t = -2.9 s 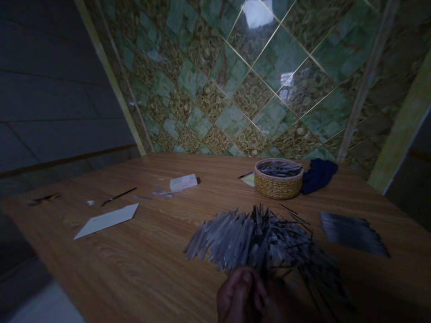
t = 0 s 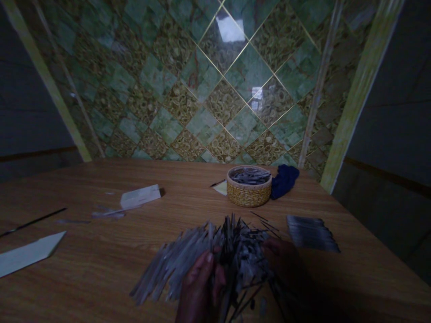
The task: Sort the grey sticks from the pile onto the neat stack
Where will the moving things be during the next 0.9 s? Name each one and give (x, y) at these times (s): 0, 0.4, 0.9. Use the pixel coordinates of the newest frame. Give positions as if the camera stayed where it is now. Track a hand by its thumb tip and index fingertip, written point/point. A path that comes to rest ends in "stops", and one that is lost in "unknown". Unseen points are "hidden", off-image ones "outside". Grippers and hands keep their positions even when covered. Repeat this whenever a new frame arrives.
translucent grey stick (pen barrel): (215, 261) (202, 255) (205, 257)
left hand: (216, 254)/(220, 251) (204, 253)/(209, 253) (206, 256)/(206, 257)
right hand: (265, 247)/(263, 254) (249, 267)/(247, 273) (253, 262)/(253, 266)

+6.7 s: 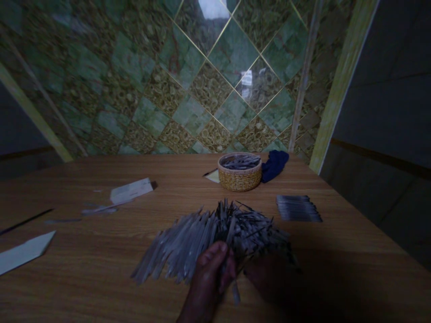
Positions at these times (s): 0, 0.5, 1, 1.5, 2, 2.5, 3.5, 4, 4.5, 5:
translucent grey stick (pen barrel): (227, 246) (229, 246) (229, 247) (230, 248) (231, 249) (235, 249) (247, 256) stops
left hand: (229, 244)/(231, 256) (231, 246)/(233, 258) (231, 246)/(234, 258) (231, 246)/(235, 259) (232, 246)/(236, 259) (232, 248)/(236, 261) (242, 256)/(243, 272) (243, 256)/(244, 274) stops
right hand: (254, 275)/(250, 277) (244, 271)/(237, 271) (245, 274)/(236, 269) (248, 273)/(243, 274) (249, 269)/(247, 273) (259, 239)/(258, 236) (263, 232)/(259, 230) (262, 234)/(260, 233) stops

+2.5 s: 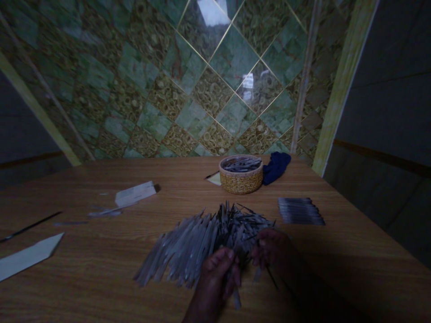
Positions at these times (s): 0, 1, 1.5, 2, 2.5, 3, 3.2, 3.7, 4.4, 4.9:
translucent grey stick (pen barrel): (235, 252) (247, 259) (247, 258) (247, 259) (249, 259) (253, 260) stops
left hand: (233, 251)/(236, 265) (243, 259)/(243, 276) (244, 259)/(245, 277) (243, 260)/(243, 278) (245, 259)/(243, 279) (248, 263)/(245, 281) (251, 266)/(246, 287) stops
right hand: (259, 242)/(259, 239) (263, 235)/(260, 233) (262, 237)/(261, 236) (263, 239)/(261, 236) (262, 240)/(261, 238) (265, 245)/(265, 248) (265, 246)/(270, 255) (265, 239)/(272, 253) stops

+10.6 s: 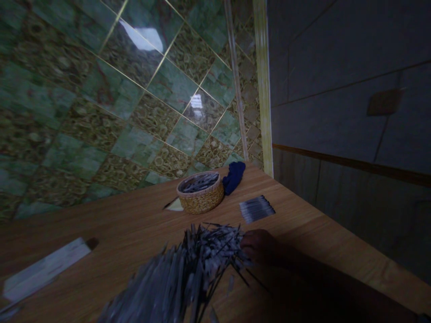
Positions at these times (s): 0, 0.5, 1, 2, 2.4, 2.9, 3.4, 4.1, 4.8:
right hand: (244, 249)/(246, 254) (246, 246)/(248, 251) (244, 245)/(245, 249) (229, 260)/(228, 263) (221, 274)/(220, 271) (219, 277)/(217, 273) (213, 279)/(209, 281) (229, 242)/(226, 243) (234, 247)/(235, 251)

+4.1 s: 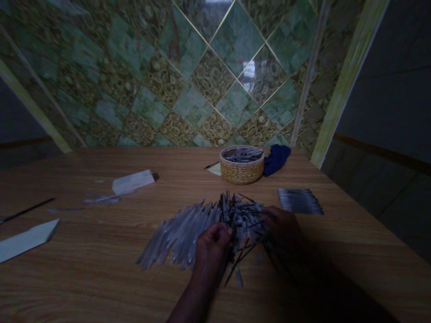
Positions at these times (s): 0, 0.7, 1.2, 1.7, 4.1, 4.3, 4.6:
left hand: (233, 230)/(230, 234) (235, 234)/(232, 237) (234, 234)/(231, 237) (229, 230)/(225, 234) (224, 228)/(220, 235) (224, 229)/(221, 234) (229, 231)/(226, 236)
right hand: (264, 216)/(259, 216) (266, 223)/(265, 227) (271, 217)/(270, 221) (273, 216)/(271, 219) (260, 249)/(259, 252) (261, 244)/(260, 246) (263, 230)/(261, 230)

